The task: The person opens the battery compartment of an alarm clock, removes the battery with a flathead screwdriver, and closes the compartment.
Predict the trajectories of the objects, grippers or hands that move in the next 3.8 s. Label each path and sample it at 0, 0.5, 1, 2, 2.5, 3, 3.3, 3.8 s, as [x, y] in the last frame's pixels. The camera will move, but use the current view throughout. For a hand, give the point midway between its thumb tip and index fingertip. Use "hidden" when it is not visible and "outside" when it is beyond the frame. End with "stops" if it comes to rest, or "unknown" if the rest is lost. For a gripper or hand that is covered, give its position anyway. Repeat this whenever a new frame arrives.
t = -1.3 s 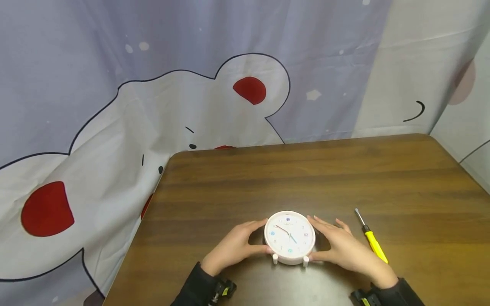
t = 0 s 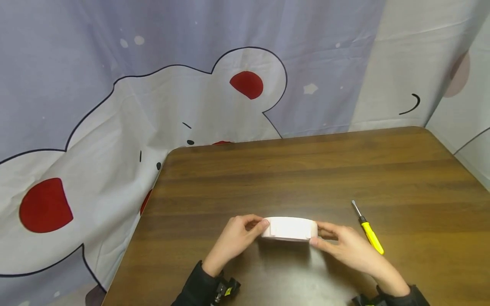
white round alarm clock: [289, 229] [289, 236] [290, 244] [290, 251] [290, 253] [288, 253] [287, 251] hidden
left hand: [265, 220] [263, 228] [261, 232] [263, 233] [270, 228] [276, 243] [275, 241] unknown
right hand: [307, 229] [307, 237] [310, 242] [308, 244] [301, 234] [285, 239] stops

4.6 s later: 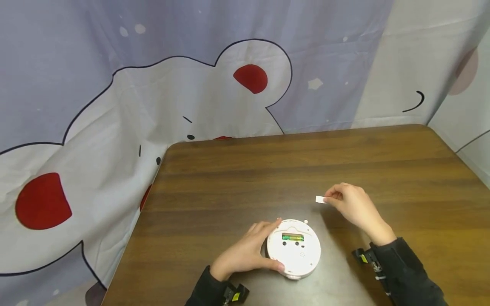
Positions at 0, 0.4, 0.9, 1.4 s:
right hand: [320, 198] [321, 203] [320, 202] [304, 203]

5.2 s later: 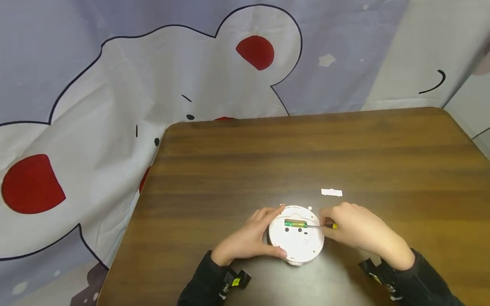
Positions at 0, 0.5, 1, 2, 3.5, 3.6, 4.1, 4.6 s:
yellow-handled flathead screwdriver: [335, 226] [336, 226] [337, 224] [342, 228] [394, 215] stops
right hand: [317, 229] [317, 230] [315, 227] [323, 227] [379, 202] [380, 203] [380, 199] [326, 217]

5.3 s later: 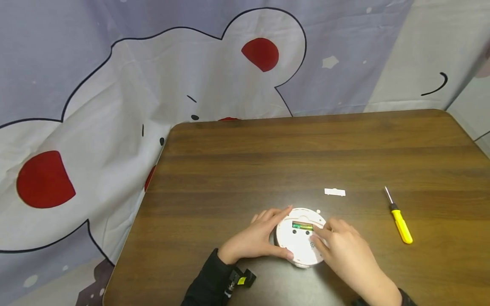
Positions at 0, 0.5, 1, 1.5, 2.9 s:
green and gold battery: [303, 226] [303, 226] [303, 227] [302, 226] [317, 218]
right hand: [309, 233] [306, 234] [304, 231] [305, 228] [315, 216]

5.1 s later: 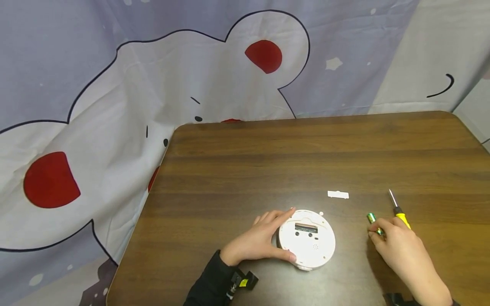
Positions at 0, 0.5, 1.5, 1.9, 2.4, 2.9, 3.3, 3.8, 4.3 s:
small white battery cover: [338, 195] [338, 195] [338, 195] [338, 195] [338, 195] [337, 194] [335, 196] [330, 196] [307, 223]
right hand: [366, 231] [363, 231] [354, 200] [347, 198] [347, 199] [341, 198] [338, 199] [333, 201] [312, 223]

